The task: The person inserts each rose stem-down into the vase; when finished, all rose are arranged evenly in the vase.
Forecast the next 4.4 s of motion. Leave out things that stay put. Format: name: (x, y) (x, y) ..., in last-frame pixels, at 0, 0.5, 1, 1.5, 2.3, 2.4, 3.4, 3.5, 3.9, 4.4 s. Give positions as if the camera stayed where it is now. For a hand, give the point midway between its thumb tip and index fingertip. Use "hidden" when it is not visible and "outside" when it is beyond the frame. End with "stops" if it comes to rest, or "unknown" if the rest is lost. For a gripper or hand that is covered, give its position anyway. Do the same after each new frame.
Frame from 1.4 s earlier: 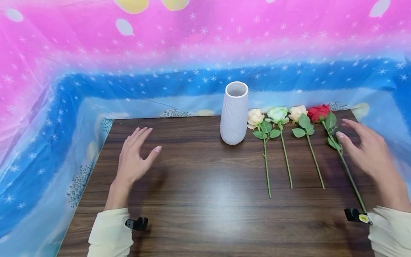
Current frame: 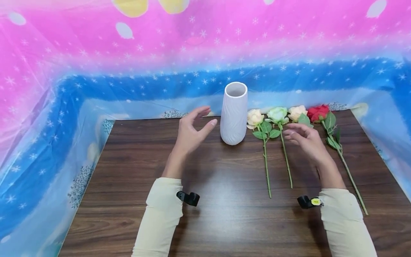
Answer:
peach rose with leaves: (263, 136) (263, 136) (263, 136) (264, 136) (264, 135) (263, 133) (276, 109) (278, 106) (287, 95) (294, 83)
left hand: (209, 115) (226, 100) (232, 93) stops
right hand: (278, 129) (266, 134) (260, 138) (258, 141) (257, 140) (257, 139) (266, 117) (268, 115) (275, 105) (280, 94)

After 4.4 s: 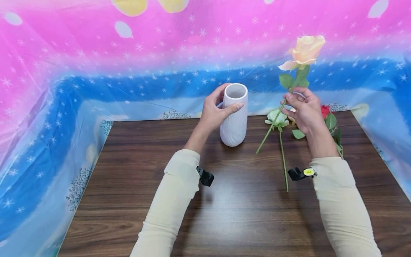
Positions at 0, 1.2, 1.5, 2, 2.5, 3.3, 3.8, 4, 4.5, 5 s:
peach rose with leaves: (295, 84) (316, 53) (322, 47) (340, 36) (357, 22) (326, 22) (315, 27) (313, 30) (304, 37) (297, 41)
right hand: (281, 95) (296, 66) (302, 56) (319, 45) (334, 31) (309, 31) (297, 36) (295, 40) (289, 46) (284, 50)

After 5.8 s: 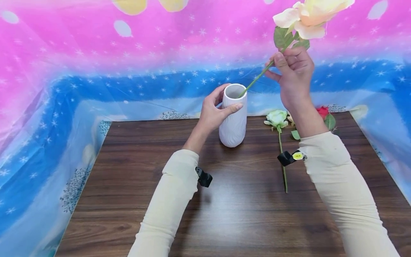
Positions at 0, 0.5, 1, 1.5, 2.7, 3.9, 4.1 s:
peach rose with leaves: (285, 49) (282, 49) (275, 52) (269, 58) (266, 59) (263, 65) (261, 66)
right hand: (271, 58) (267, 59) (262, 62) (257, 67) (252, 67) stops

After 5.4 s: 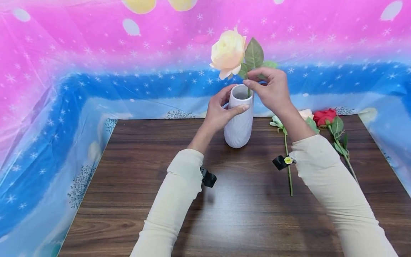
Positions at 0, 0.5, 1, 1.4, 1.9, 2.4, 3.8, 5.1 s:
peach rose with leaves: (247, 73) (251, 73) (242, 84) (238, 98) stops
right hand: (240, 81) (243, 83) (242, 88) (246, 90) (256, 96) (275, 105) (281, 140) (274, 144)

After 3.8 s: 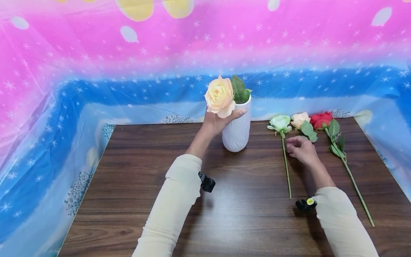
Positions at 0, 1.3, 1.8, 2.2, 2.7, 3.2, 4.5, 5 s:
pale green rose: (284, 150) (282, 151) (284, 152) (285, 151) (286, 147) (285, 138) (290, 116) (292, 103)
right hand: (279, 143) (272, 147) (273, 145) (273, 145) (276, 142) (277, 132) (282, 116) (282, 107)

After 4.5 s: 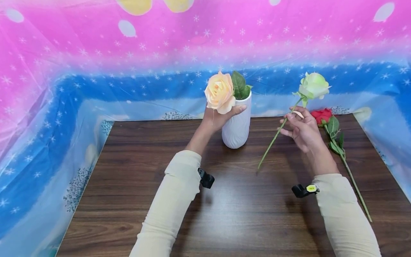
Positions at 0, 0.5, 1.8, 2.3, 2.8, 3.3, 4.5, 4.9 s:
pale green rose: (292, 113) (294, 99) (297, 76) (297, 74) (302, 62) (312, 53) (332, 31) (339, 23)
right hand: (282, 113) (283, 104) (283, 82) (283, 79) (287, 68) (298, 56) (322, 28) (327, 22)

